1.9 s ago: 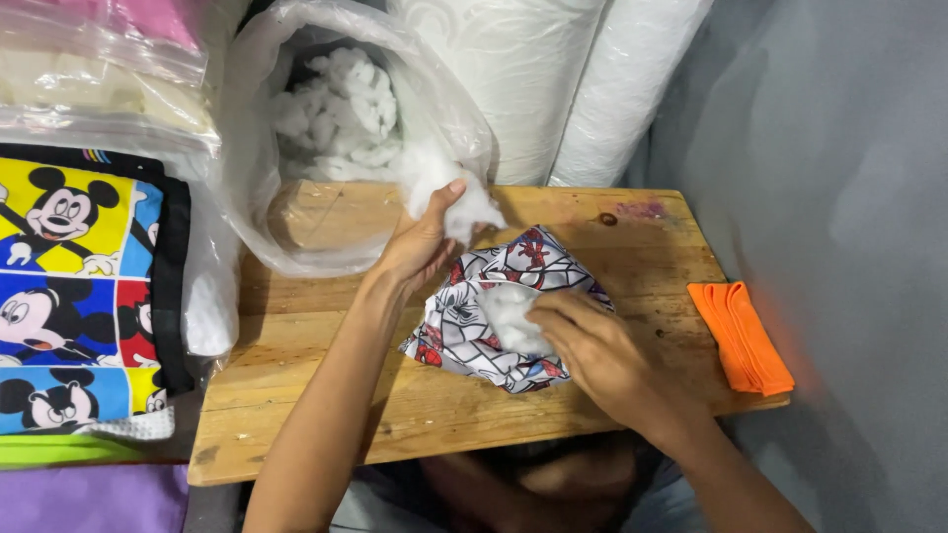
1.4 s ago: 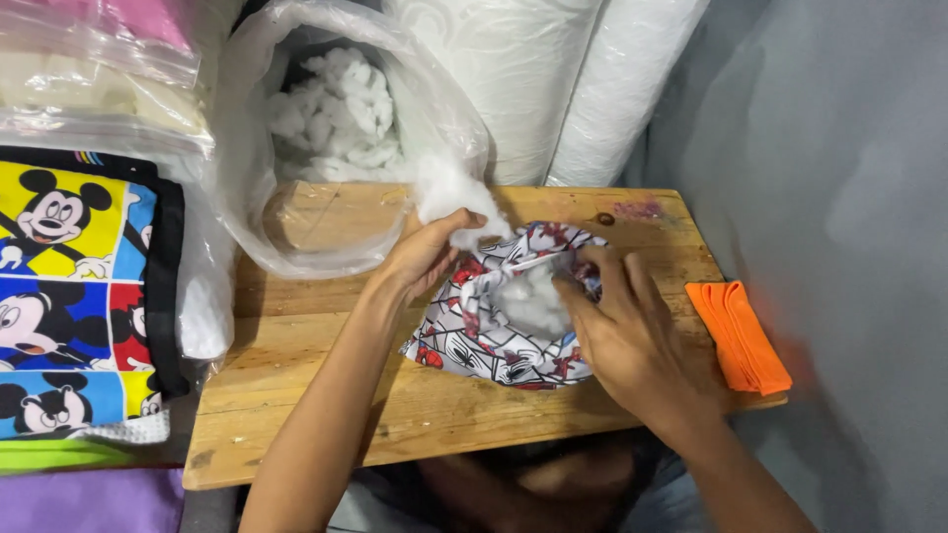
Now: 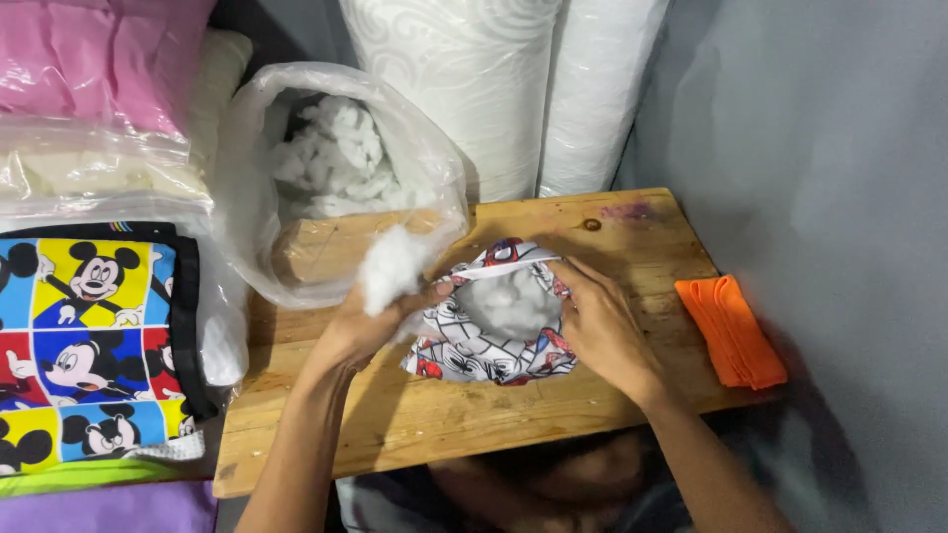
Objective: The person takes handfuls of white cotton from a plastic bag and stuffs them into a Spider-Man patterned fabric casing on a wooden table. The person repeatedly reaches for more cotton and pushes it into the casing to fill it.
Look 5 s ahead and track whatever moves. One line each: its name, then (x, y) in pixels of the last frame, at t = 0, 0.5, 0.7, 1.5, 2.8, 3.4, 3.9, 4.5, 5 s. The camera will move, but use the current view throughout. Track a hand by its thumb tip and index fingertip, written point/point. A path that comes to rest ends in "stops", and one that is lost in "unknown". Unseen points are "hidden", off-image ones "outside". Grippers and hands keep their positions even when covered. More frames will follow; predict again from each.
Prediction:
Spider-Man patterned fabric casing: (492, 314) (492, 317) (504, 319) (505, 308) (551, 321) (552, 343) (555, 345) (552, 344) (559, 353)
handful of white cotton: (394, 266) (404, 270) (419, 283) (439, 266) (509, 354) (555, 289) (527, 283) (569, 301) (548, 290)
left hand: (448, 286)/(425, 255) (471, 301)/(472, 305) (473, 316)/(429, 267) (447, 286)/(439, 244) (505, 366)/(501, 364) (524, 268)/(527, 260) (488, 295)/(513, 232) (528, 313)/(535, 260) (516, 287)/(524, 256)
right hand: (571, 307)/(541, 270) (548, 287)/(551, 268) (530, 304)/(557, 274) (547, 257)/(558, 238) (575, 281)/(523, 274) (505, 401)/(537, 332) (552, 429)/(563, 403) (536, 421)/(542, 377) (533, 434)/(546, 382)

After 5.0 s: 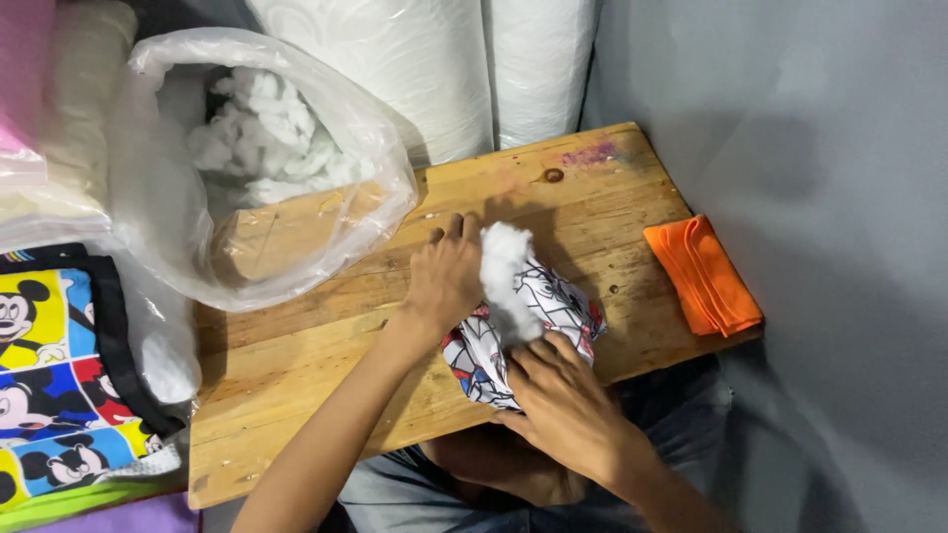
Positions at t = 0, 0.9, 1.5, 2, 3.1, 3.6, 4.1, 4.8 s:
Spider-Man patterned fabric casing: (518, 329) (502, 315) (516, 301) (515, 301) (527, 299) stops
handful of white cotton: (504, 261) (479, 409) (481, 387) (480, 405) (507, 358) (476, 408) (473, 400) (490, 332)
left hand: (468, 262)/(474, 227) (464, 373)/(474, 369) (478, 353)/(494, 342) (470, 378)/(482, 365) (471, 354)/(481, 332) (465, 376)/(480, 368) (476, 364)/(472, 359) (477, 324)/(464, 307)
right hand: (496, 417)/(505, 363) (534, 418)/(551, 356) (532, 418)/(517, 335) (523, 369)/(557, 346) (551, 334)/(548, 329) (523, 413)/(554, 363) (538, 383)/(523, 362) (531, 336)/(543, 326)

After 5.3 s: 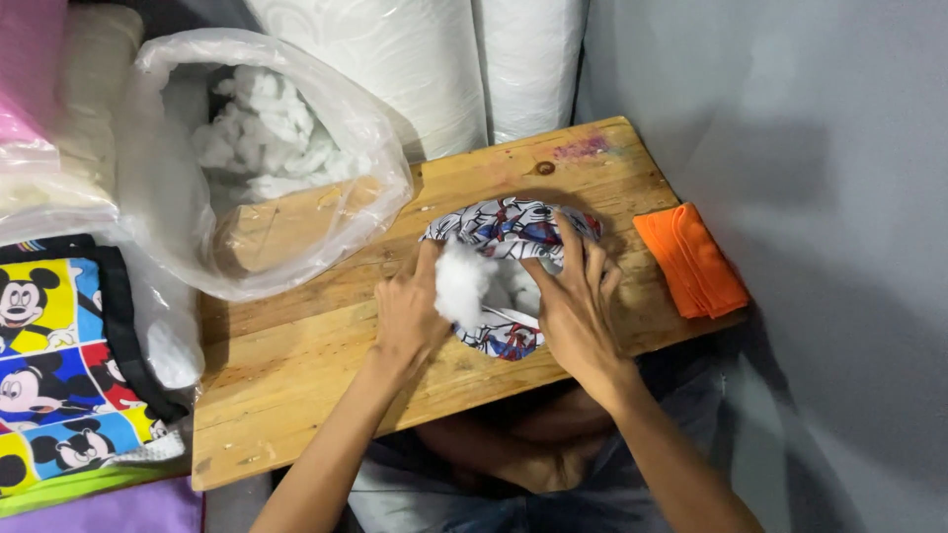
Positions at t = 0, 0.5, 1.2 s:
handful of white cotton: (462, 284) (407, 293) (476, 337)
left hand: (450, 297)/(443, 265) (467, 285)/(442, 282) (481, 314)/(487, 328)
right hand: (550, 294)/(530, 269) (524, 317)/(511, 304) (510, 343)/(517, 328)

